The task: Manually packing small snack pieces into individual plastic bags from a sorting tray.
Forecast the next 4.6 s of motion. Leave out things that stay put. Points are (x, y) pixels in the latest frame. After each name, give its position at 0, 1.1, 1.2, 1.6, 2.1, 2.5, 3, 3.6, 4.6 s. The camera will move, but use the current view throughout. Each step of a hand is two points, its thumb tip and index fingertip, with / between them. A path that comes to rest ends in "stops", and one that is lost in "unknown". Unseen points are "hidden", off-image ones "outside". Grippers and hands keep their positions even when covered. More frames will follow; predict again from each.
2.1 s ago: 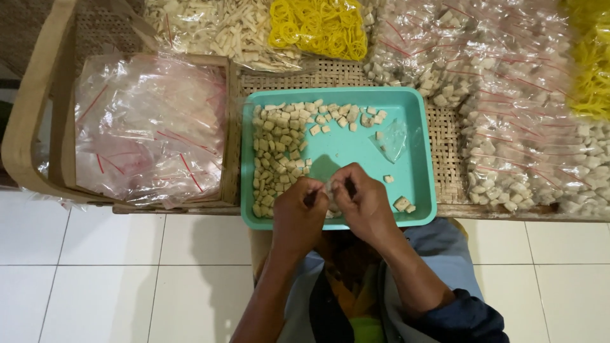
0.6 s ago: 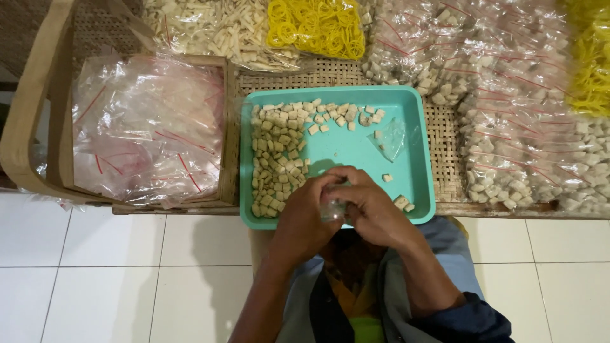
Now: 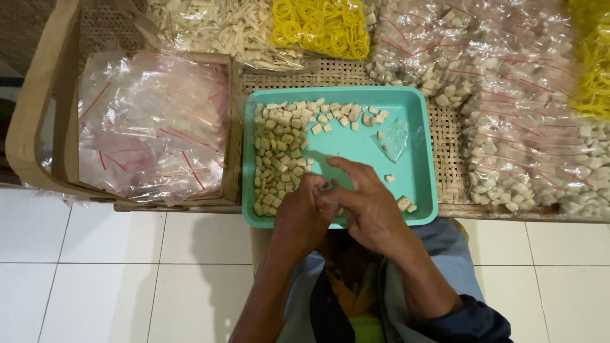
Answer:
small clear zip bag: (327, 198) (294, 185) (293, 185) (270, 179) (275, 180) (287, 185) (290, 185) (276, 179) (286, 186)
left hand: (334, 204)/(324, 189) (314, 180)/(296, 167) (312, 180)/(296, 166) (292, 166)/(271, 159) (295, 170)/(273, 159) (313, 182)/(287, 165) (312, 178)/(288, 159) (300, 171)/(273, 157) (305, 176)/(287, 161)
right hand: (346, 193)/(323, 202) (322, 201)/(322, 189) (322, 198)/(323, 193) (328, 179)/(322, 168) (310, 171)/(309, 168) (315, 179)/(315, 171) (292, 183)/(294, 177) (300, 176)/(294, 168) (288, 183)/(282, 181)

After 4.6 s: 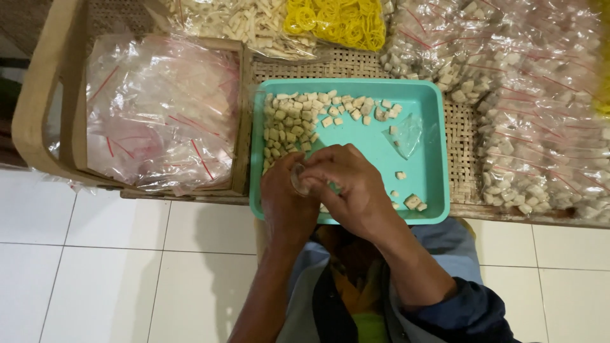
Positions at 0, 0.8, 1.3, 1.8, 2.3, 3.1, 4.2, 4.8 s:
handful of pale snack cubes: hidden hidden (318, 166) (327, 176) hidden hidden hidden (340, 159)
left hand: (320, 169)/(301, 153) (317, 169)/(288, 148) (320, 170)/(301, 155) (321, 171)/(303, 150) (320, 172)/(297, 149) (314, 167)/(287, 149) (318, 165)/(293, 151) (327, 172)/(307, 152)
right hand: (304, 176)/(299, 174) (313, 174)/(313, 168) (308, 172)/(310, 159) (309, 175)/(302, 175) (318, 164)/(314, 165) (308, 187)/(309, 176) (339, 153)/(334, 147) (344, 147)/(342, 145)

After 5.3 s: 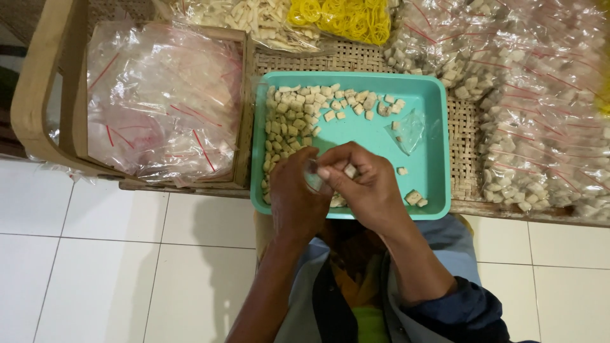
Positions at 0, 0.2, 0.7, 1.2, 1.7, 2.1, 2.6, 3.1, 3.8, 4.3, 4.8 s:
small clear zip bag: (314, 176) (315, 175) (315, 174) (318, 175) (318, 173) (319, 173) (320, 175) (317, 174) (330, 162) (343, 163) (351, 166)
handful of pale snack cubes: (349, 171) (351, 169) (354, 172) (356, 176) hidden hidden hidden hidden (326, 171) (343, 170) (351, 177)
left hand: (331, 174)/(315, 151) (334, 174)/(316, 150) (335, 173)/(316, 149) (333, 173)/(318, 152) (336, 175)/(318, 152) (337, 176)/(319, 152) (336, 173)/(318, 151) (338, 172)/(321, 156) (339, 180)/(319, 146) (342, 174)/(338, 176) (337, 168)/(345, 177)
right hand: (319, 169)/(319, 160) (331, 160)/(322, 151) (370, 136)/(359, 131) (329, 167)/(331, 156) (370, 145)/(370, 137) (372, 139)/(359, 126) (360, 148)/(357, 126) (327, 166)/(327, 121) (351, 155)/(349, 155) (360, 149)/(357, 151) (366, 152)/(360, 154)

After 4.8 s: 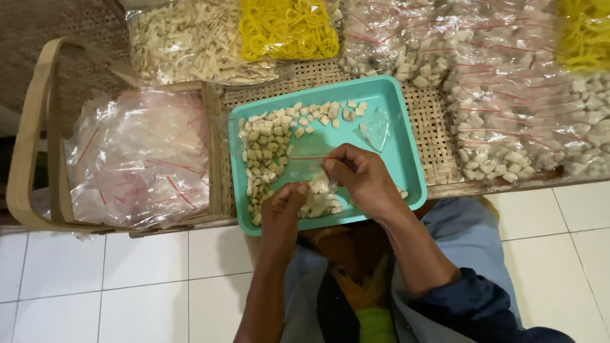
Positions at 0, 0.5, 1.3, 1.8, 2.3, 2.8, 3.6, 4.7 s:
small clear zip bag: (313, 179) (320, 186) (362, 178) (493, 109) (461, 59) (446, 61) (416, 71) (416, 71)
small clear zip bag: (375, 130) (375, 130) (375, 130) (375, 130) (375, 130) (375, 130) (375, 130) (337, 177)
handful of pale snack cubes: (318, 189) (324, 196) (352, 194) (472, 128) hidden hidden hidden hidden
left hand: (304, 184)/(315, 189) (315, 190)/(320, 187) (325, 199)/(328, 195) (333, 199)/(332, 195) (332, 199)/(330, 198) (330, 199)/(329, 196) (311, 190)/(313, 192) (315, 190)/(317, 196)
right hand: (326, 164)/(322, 166) (331, 176)/(328, 177) (377, 185)/(372, 182) (492, 123)/(487, 122) (450, 70)/(450, 77) (444, 72)/(450, 54) (423, 92)/(422, 75) (346, 167)/(354, 174)

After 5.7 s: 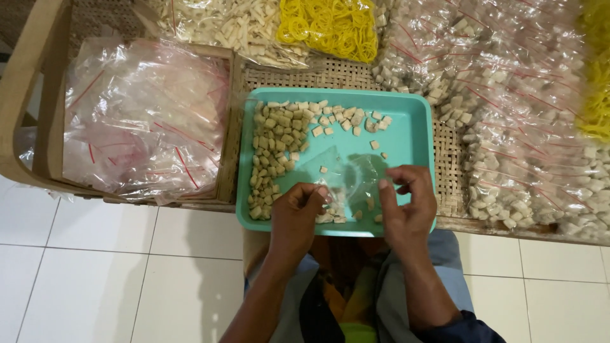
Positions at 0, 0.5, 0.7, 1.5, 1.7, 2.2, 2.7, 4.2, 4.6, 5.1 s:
small clear zip bag: (351, 183) (340, 187) (339, 190) (341, 191) (340, 190) (339, 190) (341, 190) (334, 193) (329, 193) (328, 190)
left hand: (323, 191)/(330, 196) (326, 194)/(329, 198) (332, 199)/(335, 197) (337, 205)/(338, 202) (335, 205)/(337, 204) (335, 200)/(336, 201) (337, 205)/(339, 204) (319, 200)/(325, 185) (320, 201)/(319, 203) (329, 210)/(324, 223)
right hand: (378, 180)/(381, 173) (339, 202)/(336, 200) (345, 199)/(343, 202) (344, 202)/(338, 200) (349, 199)/(344, 201) (342, 202)/(339, 203) (348, 199)/(342, 201) (330, 212)/(332, 198) (330, 217)/(327, 198) (344, 208)/(337, 198)

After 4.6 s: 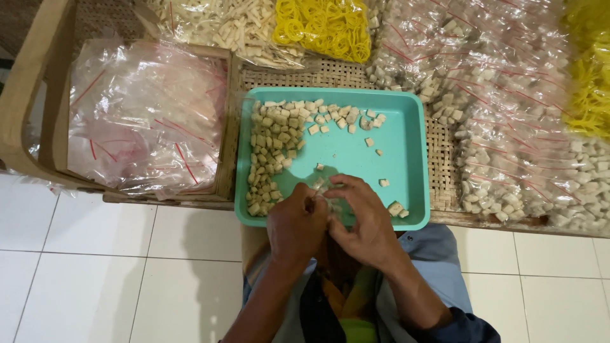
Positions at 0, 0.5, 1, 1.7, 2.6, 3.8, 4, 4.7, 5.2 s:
small clear zip bag: (327, 191) (325, 188) (333, 191) (336, 205) (342, 203) (279, 178) (279, 177) (285, 179) (305, 187)
left hand: (318, 198)/(317, 199) (327, 207)/(322, 219) (325, 204)/(320, 215) (332, 205)/(328, 214) (343, 225)/(344, 178) (303, 177)/(282, 155) (303, 172)/(278, 152) (307, 178)/(283, 157) (324, 190)/(304, 163)
right hand: (328, 213)/(325, 194) (341, 204)/(334, 194) (340, 205)/(340, 199) (340, 210)/(326, 195) (346, 205)/(338, 198) (353, 186)/(349, 174) (337, 195)/(334, 183) (302, 205)/(313, 199) (323, 189)/(330, 176)

